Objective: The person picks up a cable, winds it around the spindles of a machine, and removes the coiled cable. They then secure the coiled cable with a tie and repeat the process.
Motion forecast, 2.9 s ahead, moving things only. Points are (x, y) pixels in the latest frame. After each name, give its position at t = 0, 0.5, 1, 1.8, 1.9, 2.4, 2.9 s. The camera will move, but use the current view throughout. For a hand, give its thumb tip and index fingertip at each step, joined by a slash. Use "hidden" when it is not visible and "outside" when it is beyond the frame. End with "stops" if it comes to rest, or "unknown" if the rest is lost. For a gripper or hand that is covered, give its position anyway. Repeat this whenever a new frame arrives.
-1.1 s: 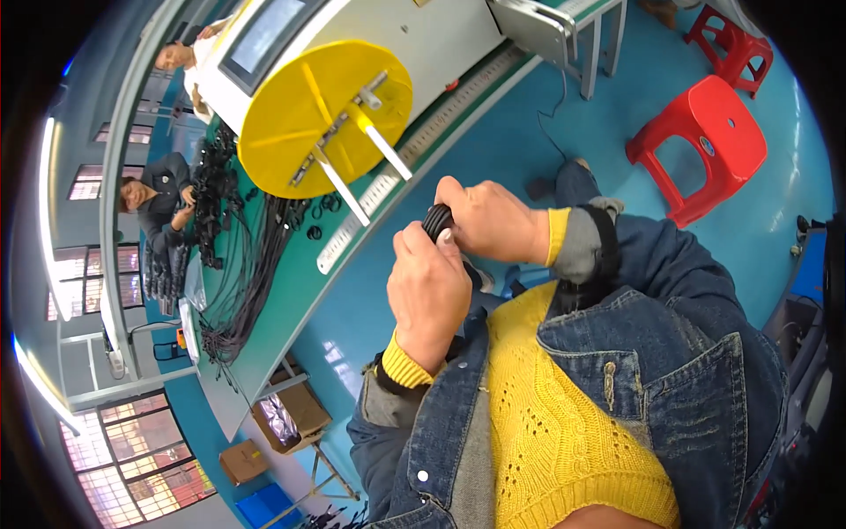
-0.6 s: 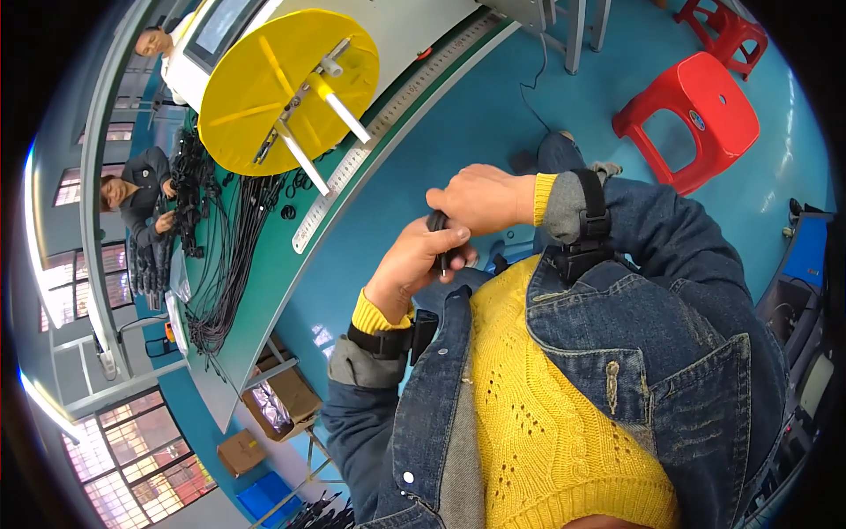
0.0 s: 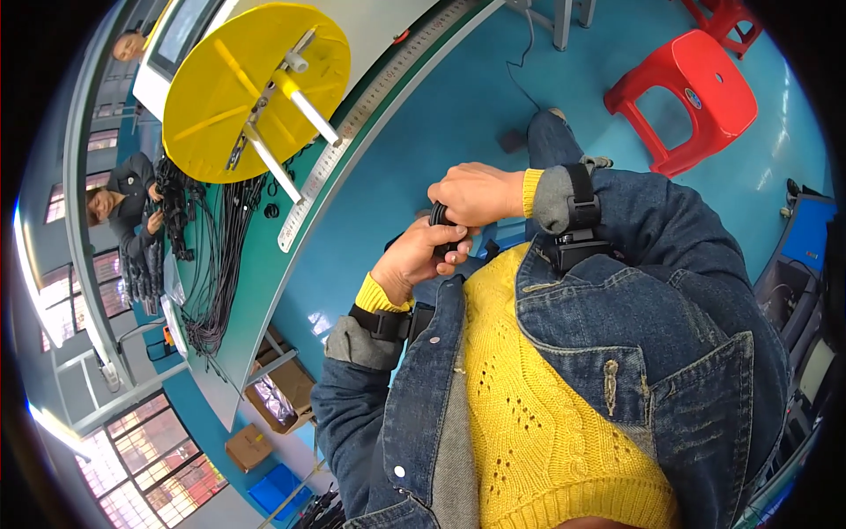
coiled black cable: (440, 227) (443, 217) (437, 207) (455, 138) (443, 146) (409, 191) (446, 207)
small black elastic tie: hidden hidden hidden (504, 99) (471, 122) (461, 206) (465, 226)
left hand: (463, 231)/(465, 237) (464, 219)/(461, 220) (459, 206)/(454, 208) (480, 135)/(478, 129) (474, 142)/(467, 134) (440, 187)/(429, 178) (472, 221)/(468, 210)
right hand: (446, 214)/(447, 208) (558, 79)/(561, 87) outside (512, 88)/(518, 91) (485, 119)/(492, 118) (466, 195)/(448, 200) (466, 227)/(420, 195)

